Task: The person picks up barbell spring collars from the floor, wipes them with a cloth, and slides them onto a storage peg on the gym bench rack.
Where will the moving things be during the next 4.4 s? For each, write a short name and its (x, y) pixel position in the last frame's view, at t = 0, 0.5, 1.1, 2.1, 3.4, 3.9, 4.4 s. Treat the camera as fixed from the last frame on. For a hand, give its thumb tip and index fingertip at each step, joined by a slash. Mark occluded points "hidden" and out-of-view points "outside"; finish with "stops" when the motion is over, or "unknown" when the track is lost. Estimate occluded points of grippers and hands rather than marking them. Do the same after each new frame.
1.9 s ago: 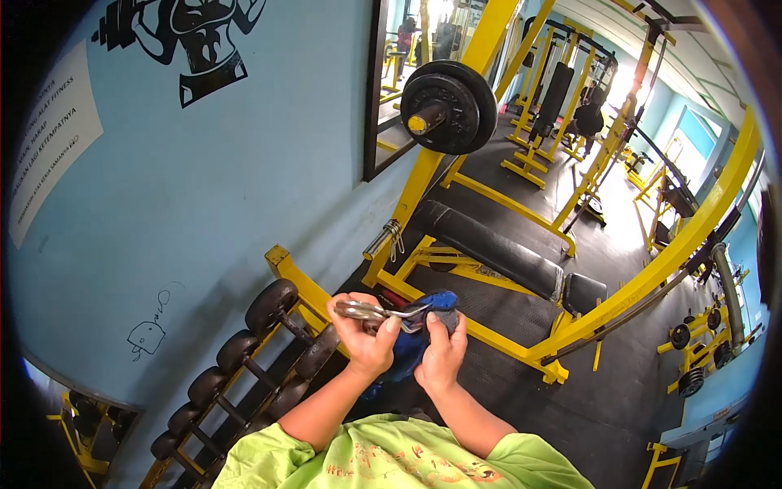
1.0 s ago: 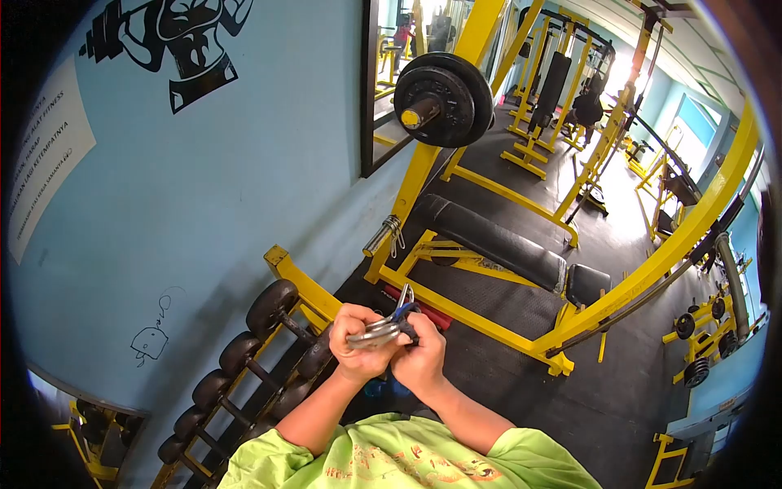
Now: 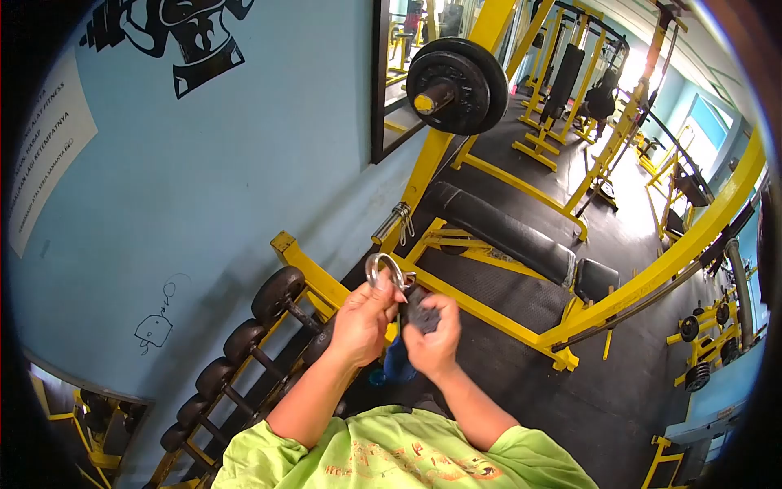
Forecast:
blue and grey cloth: (413, 328) (430, 318) (404, 322) (384, 342) (388, 372) (390, 364) (382, 393)
metal spring collar: (391, 279) (379, 273) (387, 324) (380, 318) (383, 338) (361, 339) (360, 323)
left hand: (382, 280)/(400, 278) (331, 247)/(350, 259) (336, 273)/(364, 276) (356, 268)/(381, 287) (405, 283)/(405, 313) (372, 269)/(380, 296) (346, 257)/(363, 285)
right hand: (409, 322)/(425, 302) (447, 306)/(458, 295) (399, 330)/(411, 312) (381, 366)/(388, 353) (401, 383)/(381, 363) (385, 383)/(374, 356) (387, 402)/(383, 386)

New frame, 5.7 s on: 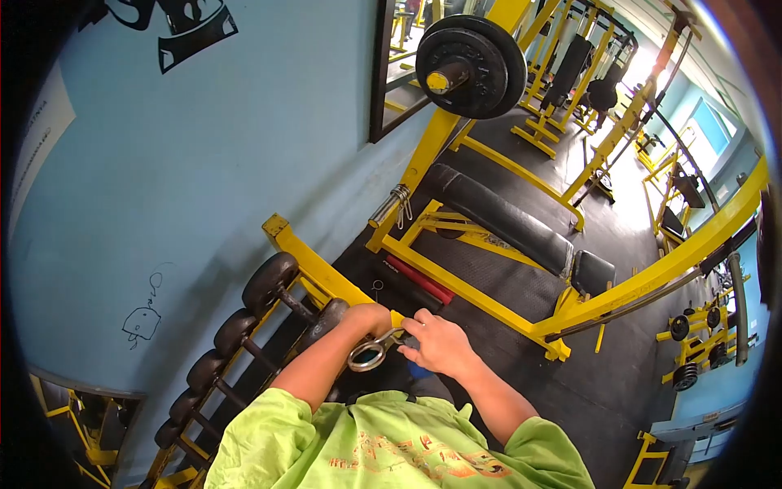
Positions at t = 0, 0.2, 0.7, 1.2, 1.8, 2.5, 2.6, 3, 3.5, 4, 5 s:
blue and grey cloth: (415, 359) (421, 318) (436, 222) (409, 270) (402, 251) (416, 265) (419, 265) (431, 273) (443, 323) (428, 335) (482, 310)
metal spring collar: (378, 350) (392, 328) (422, 205) (377, 229) (386, 219) (399, 204) stops
metal spring collar: hidden hidden hidden (364, 317) (364, 317) (364, 317) (364, 317) (364, 317) (364, 317) (364, 317) (477, 291)
left hand: (380, 333)/(378, 329) (394, 311)/(389, 312) (415, 196)/(411, 189) (387, 230)/(360, 232) (389, 221)/(366, 215) (422, 260)/(399, 251) (432, 267)/(407, 254) (436, 279)/(420, 270) (451, 323)/(437, 326) (397, 329)/(389, 324) (484, 290)/(476, 295)
right hand: (404, 352)/(408, 330) (416, 326)/(421, 309) (429, 220)/(432, 215) (386, 245)/(396, 245) (387, 229)/(394, 233) (407, 243)/(417, 247) (414, 243)/(418, 252) (455, 269)/(449, 267) (454, 319)/(450, 324) (428, 332)/(427, 338) (485, 308)/(488, 304)

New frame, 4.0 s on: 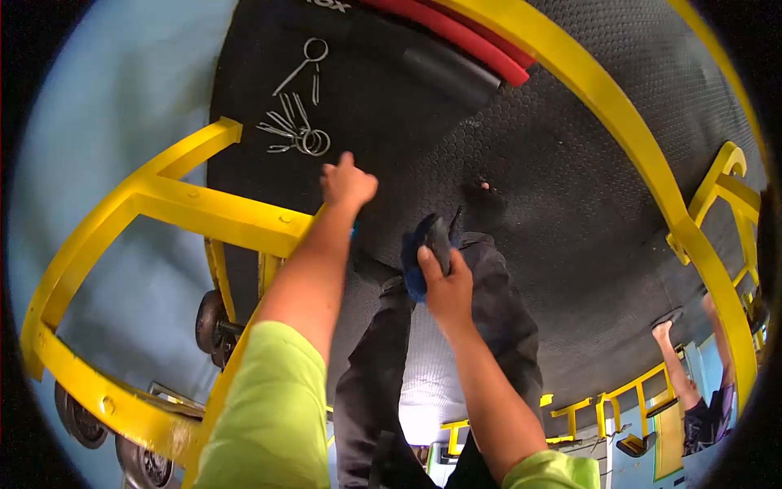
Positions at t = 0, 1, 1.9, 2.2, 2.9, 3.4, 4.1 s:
blue and grey cloth: (425, 254) outside hidden hidden hidden hidden hidden
right hand: (424, 250)/(423, 254) outside unknown

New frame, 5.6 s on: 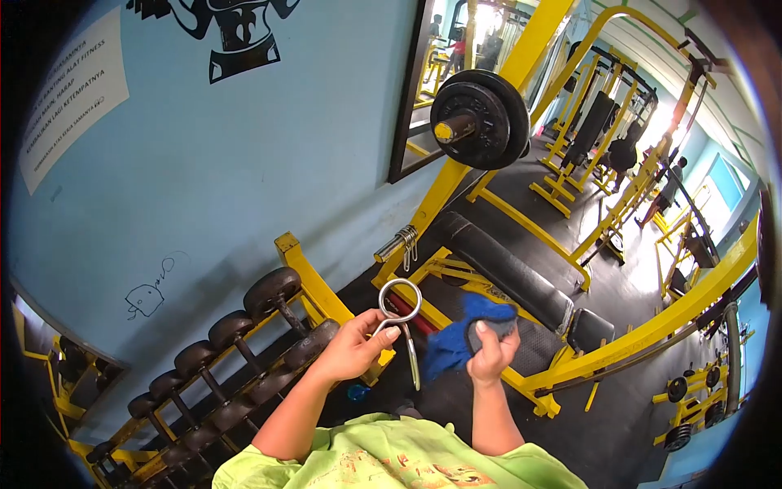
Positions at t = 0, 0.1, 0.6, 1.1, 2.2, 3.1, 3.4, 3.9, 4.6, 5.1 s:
blue and grey cloth: (470, 333) (459, 315) (441, 314) (448, 356) (412, 338) (387, 342) (408, 352) (390, 356) (415, 303) (401, 299)
metal spring collar: (402, 320) (410, 327) (426, 340) (433, 339) (359, 331) (355, 309) (358, 319) (407, 319) (393, 258) (385, 264)
left hand: (400, 332)/(401, 325) (405, 342)/(405, 333) (412, 359)/(421, 359) (410, 350)/(417, 349) (386, 277)/(387, 289) (329, 267)/(338, 278) (310, 283)/(323, 294) (378, 283)/(386, 292) (387, 255)/(393, 261) (385, 256)/(382, 260)
right hand: (483, 325)/(483, 313) (461, 337)/(459, 316) (459, 321)/(464, 303) (456, 326)/(462, 322) (407, 350)/(410, 346) (395, 346)/(390, 328) (416, 352)/(418, 342) (382, 340)/(384, 328) (405, 295)/(413, 297) (383, 296)/(391, 296)

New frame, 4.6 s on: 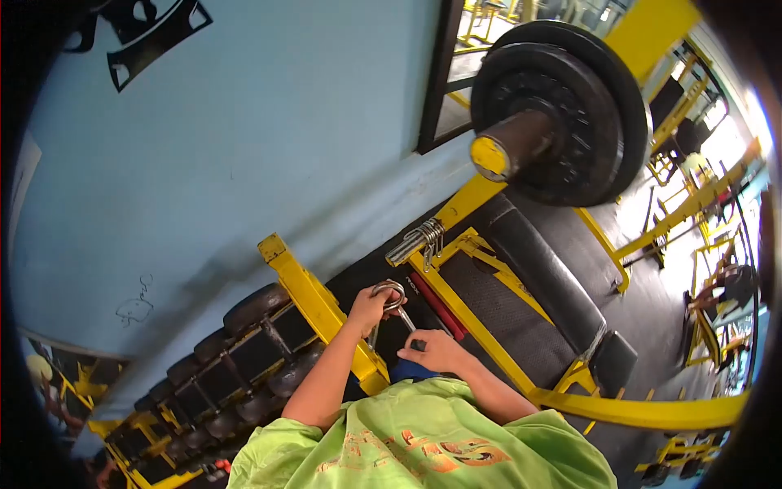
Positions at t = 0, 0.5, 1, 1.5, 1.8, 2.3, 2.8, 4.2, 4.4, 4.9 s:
blue and grey cloth: (412, 366) (405, 332) (420, 315) (422, 296) (445, 317) (436, 375) (466, 392) (461, 385) (498, 383) (432, 408)
metal spring collar: (391, 306) (389, 289) (389, 268) (424, 247) stops
metal spring collar: hidden hidden (387, 305) (387, 305) (387, 305) (387, 305) (387, 305) (431, 350) (467, 385) (413, 413)
left hand: (389, 287)/(397, 296) (392, 275)/(389, 277) (395, 285)/(380, 268) (409, 299)/(399, 279) (405, 320)/(397, 300) (419, 386)/(419, 363) (455, 398)/(455, 391) (426, 348)/(423, 358) (470, 386)/(465, 390) (431, 370)/(438, 365)
right hand: (400, 356)/(412, 354) (383, 327)/(394, 324) (395, 302)/(406, 297) (413, 273)/(428, 268) (434, 306)/(447, 303) (442, 361)/(452, 346) (470, 394)/(460, 385) (453, 395)/(456, 385) (481, 395)/(485, 384) (438, 433)/(431, 410)

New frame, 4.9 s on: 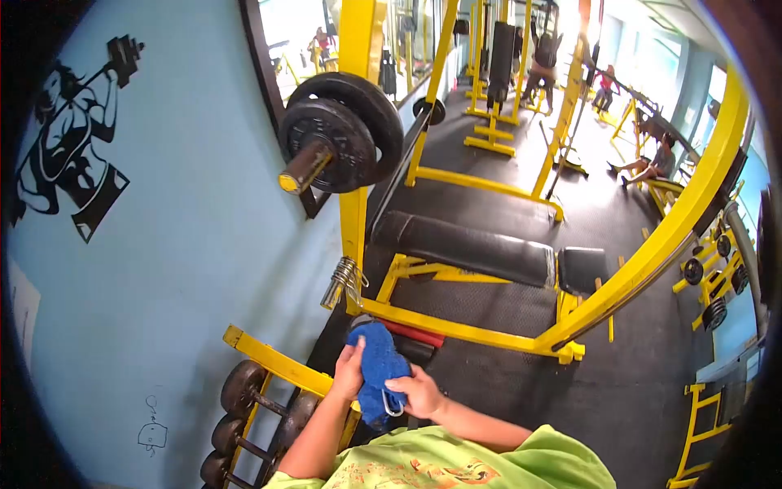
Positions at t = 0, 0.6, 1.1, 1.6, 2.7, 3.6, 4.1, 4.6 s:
blue and grey cloth: (380, 369) (346, 409) (388, 385) (398, 346) (356, 371) (370, 400) (389, 395) (378, 414)
metal spring collar: (387, 394) (368, 375) (351, 357) (374, 342) (349, 403) (331, 399) (367, 414) (371, 405)
left hand: (358, 339)/(372, 340) (284, 356)/(324, 355) (314, 330)/(328, 335) (361, 348)/(361, 339) (332, 411)/(335, 407) (307, 385)/(308, 384) (364, 392)/(358, 376) (365, 409)/(356, 408)
right hand: (390, 382)/(377, 369) (355, 423)/(351, 409) (403, 393)/(402, 372) (382, 375)/(379, 361) (358, 388)/(352, 379) (380, 397)/(382, 378) (388, 405)/(398, 373) (392, 433)/(382, 428)

